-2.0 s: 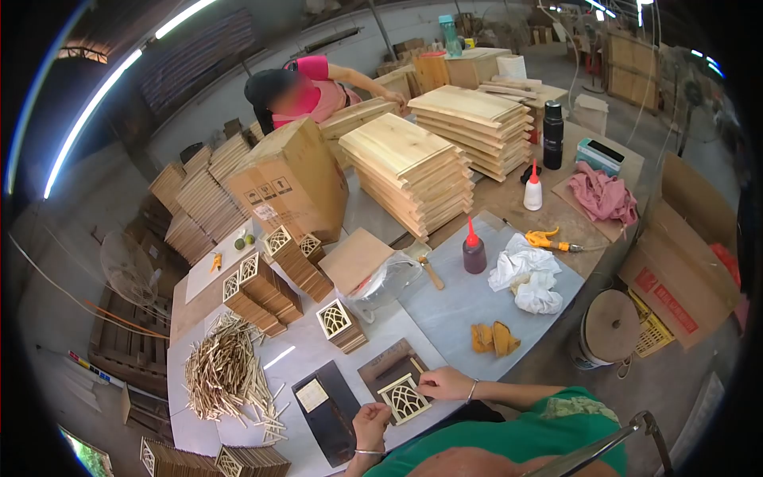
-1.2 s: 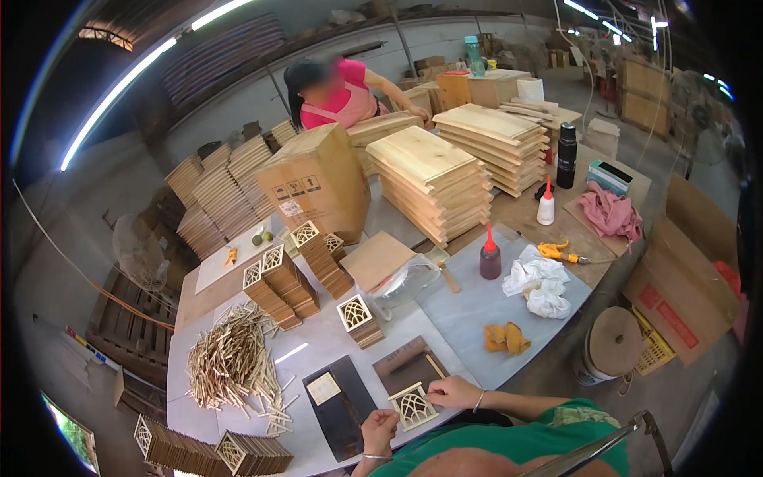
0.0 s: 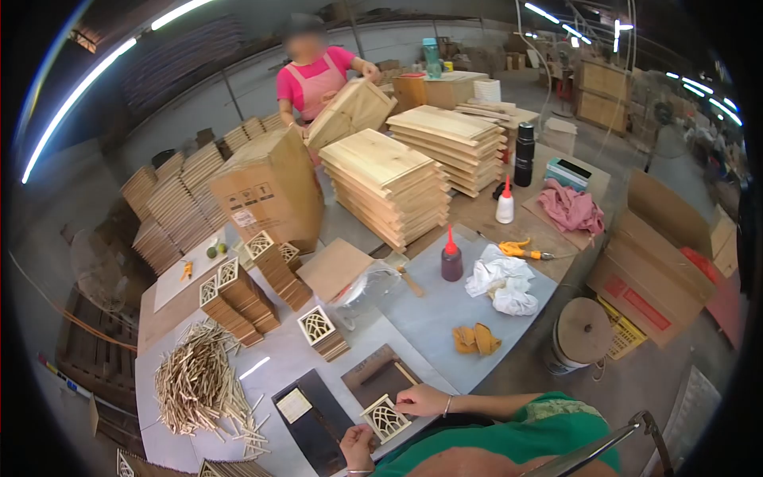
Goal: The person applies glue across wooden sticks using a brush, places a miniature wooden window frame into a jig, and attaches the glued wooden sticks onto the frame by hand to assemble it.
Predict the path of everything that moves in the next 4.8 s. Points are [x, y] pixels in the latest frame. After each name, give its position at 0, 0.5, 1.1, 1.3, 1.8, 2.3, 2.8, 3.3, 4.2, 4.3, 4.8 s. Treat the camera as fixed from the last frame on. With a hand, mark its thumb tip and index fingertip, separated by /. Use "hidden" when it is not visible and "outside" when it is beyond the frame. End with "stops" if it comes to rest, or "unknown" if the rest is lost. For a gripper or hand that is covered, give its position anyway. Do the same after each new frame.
miniature wooden window frame: [385, 419] [385, 416] [388, 414] [387, 413] [388, 413] [388, 413] [389, 413] [388, 410] outside stops
left hand: [365, 427]/[364, 428] [357, 426]/[362, 428] [355, 429]/[358, 430] [355, 431]/[360, 434] [353, 429]/[359, 437] [352, 430]/[357, 437] [359, 431]/[361, 430] [365, 434]/[368, 437] outside outside outside
right hand: [393, 410]/[401, 409] [393, 406]/[400, 409] [394, 403]/[400, 408] [394, 403]/[399, 408] [395, 402]/[398, 407] [394, 401]/[398, 406] [395, 401]/[400, 405] [395, 398]/[400, 404] [216, 469]/[229, 467] [209, 468]/[224, 467] [210, 467]/[225, 465]

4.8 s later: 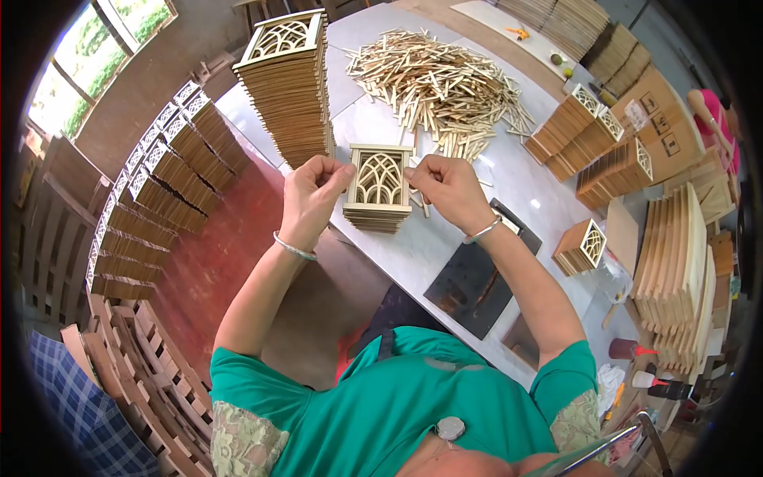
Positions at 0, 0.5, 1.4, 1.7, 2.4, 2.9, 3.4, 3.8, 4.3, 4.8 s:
miniature wooden window frame: [593, 242] [593, 242] [576, 309] [538, 335] [548, 334] stops
thin wooden stick: hidden hidden hidden hidden hidden hidden [495, 242] [506, 262] [545, 328] [557, 318]
left hand: [349, 166]/[344, 176] [317, 203]/[316, 208] [500, 318]/[493, 321] [518, 337]/[521, 331] [533, 345]/[543, 334] [519, 295]/[525, 288] [482, 234]/[485, 231] [486, 251]/[487, 251] [535, 316]/[539, 314] [543, 310]/[548, 307]
right hand: [406, 171]/[415, 189] [514, 208]/[517, 209] [565, 333]/[582, 301] [527, 358]/[542, 333] [549, 345]/[551, 331] [541, 288]/[546, 291] [509, 247]/[518, 254] [525, 265]/[526, 270] [554, 337]/[550, 343] [553, 340]/[564, 326]

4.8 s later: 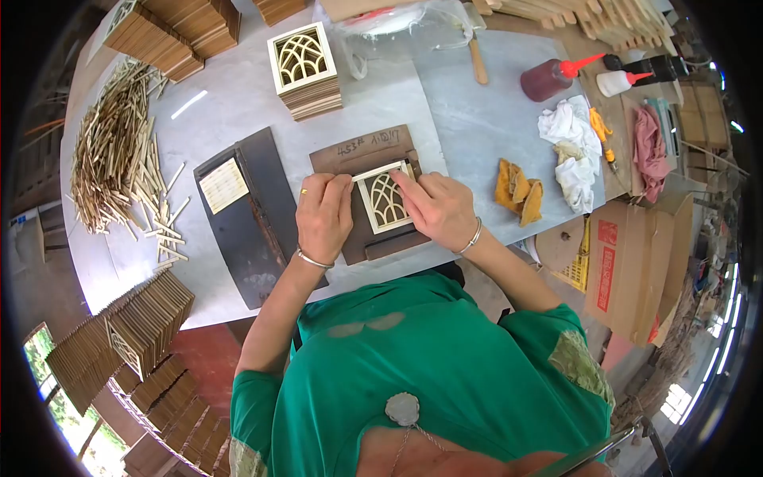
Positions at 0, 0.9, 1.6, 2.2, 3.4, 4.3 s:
thin wooden stick: hidden hidden hidden hidden [230, 200] [261, 238]
row of glued wooden sticks: [223, 185] [223, 185] [223, 185] [223, 185] [220, 187] [234, 210]
left hand: [348, 185]/[347, 179] [349, 185]/[350, 181] [355, 210]/[355, 200] [361, 223]/[359, 210] [211, 216]/[207, 216] [238, 252]/[236, 252]
right hand: [407, 193]/[394, 171] [415, 187]/[403, 166] [424, 216]/[410, 201] [422, 222]/[412, 210] [245, 178]/[262, 174] [288, 239]/[291, 229]

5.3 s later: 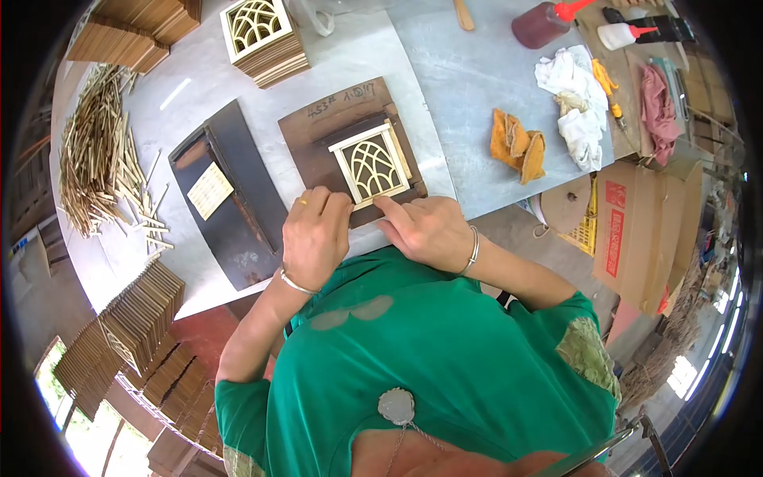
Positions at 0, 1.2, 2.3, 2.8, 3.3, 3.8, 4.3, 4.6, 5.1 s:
miniature wooden window frame: [372, 166] [372, 166] [372, 167] [318, 181] [116, 355] [122, 342] [117, 349] stops
miniature wooden window frame: [255, 24] [255, 24] [255, 24] [255, 24] [255, 24] [255, 24] [254, 22] [254, 21] [285, 54]
thin wooden stick: [359, 137] [359, 137] [359, 136] [296, 150] [94, 347] [102, 338] [95, 354] hidden hidden
thin wooden stick: [381, 197] [385, 195] [383, 197] [335, 217] [135, 372] [137, 356] [129, 373] hidden hidden
left hand: [346, 210]/[345, 208] [354, 223]/[357, 199] [342, 180]/[336, 172] [280, 196]/[273, 195] [114, 374]/[114, 369] [120, 358]/[121, 351] [139, 396]/[135, 389] [193, 308]/[188, 301] [247, 236]/[245, 224]
right hand: [386, 225]/[381, 200] [415, 209]/[405, 187] [408, 170]/[409, 168] [341, 170]/[355, 170] [107, 343]/[115, 330] [110, 334]/[119, 321] [100, 192]/[100, 170] [281, 50]/outside [316, 94]/[267, 37]

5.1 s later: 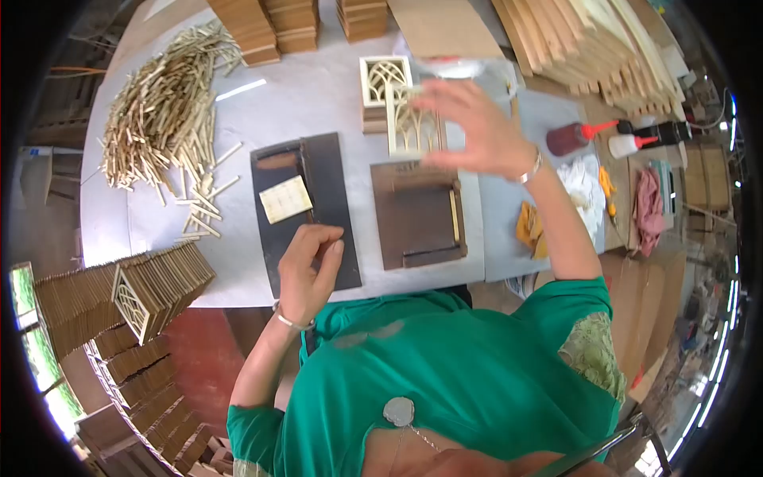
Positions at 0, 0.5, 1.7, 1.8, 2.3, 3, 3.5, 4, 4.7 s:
miniature wooden window frame: [416, 120] [416, 217] [431, 211] [431, 211] [431, 211] [431, 211] [432, 216] stops
thin wooden stick: hidden hidden [291, 211] [291, 211] [305, 223] [422, 224] [425, 193] stops
left hand: [336, 246]/[338, 235] [395, 246]/[396, 226] [266, 220]/[262, 216] [266, 220]/[262, 215] [277, 232]/[275, 231] [392, 229]/[389, 229] [396, 201]/[397, 195] [393, 198]/[396, 191] [403, 199]/[407, 195]
right hand: [430, 158]/[416, 104] [430, 247]/[418, 217] [308, 197]/[324, 196] [309, 196]/[325, 195] [329, 197]/[340, 198] [447, 219]/[449, 221] [452, 214]/[450, 199] [442, 214]/[435, 194] [452, 214]/[448, 192]

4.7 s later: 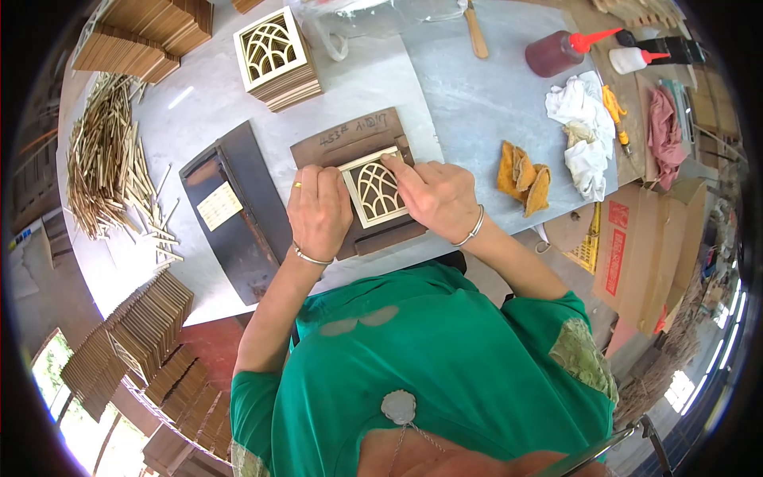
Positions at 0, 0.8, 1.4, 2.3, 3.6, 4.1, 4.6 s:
thin wooden stick: hidden hidden hidden [224, 218] [389, 227] stops
left hand: [337, 176]/[337, 173] [337, 208]/[342, 192] [345, 214]/[344, 200] [211, 231]/[202, 229] [356, 229]/[353, 231] [367, 251]/[367, 235] [365, 243]/[365, 228]
right hand: [404, 179]/[389, 156] [413, 204]/[400, 183] [410, 208]/[400, 190] [240, 195]/[257, 189] [392, 255]/[384, 228] [395, 249]/[389, 228] [403, 244]/[396, 226]

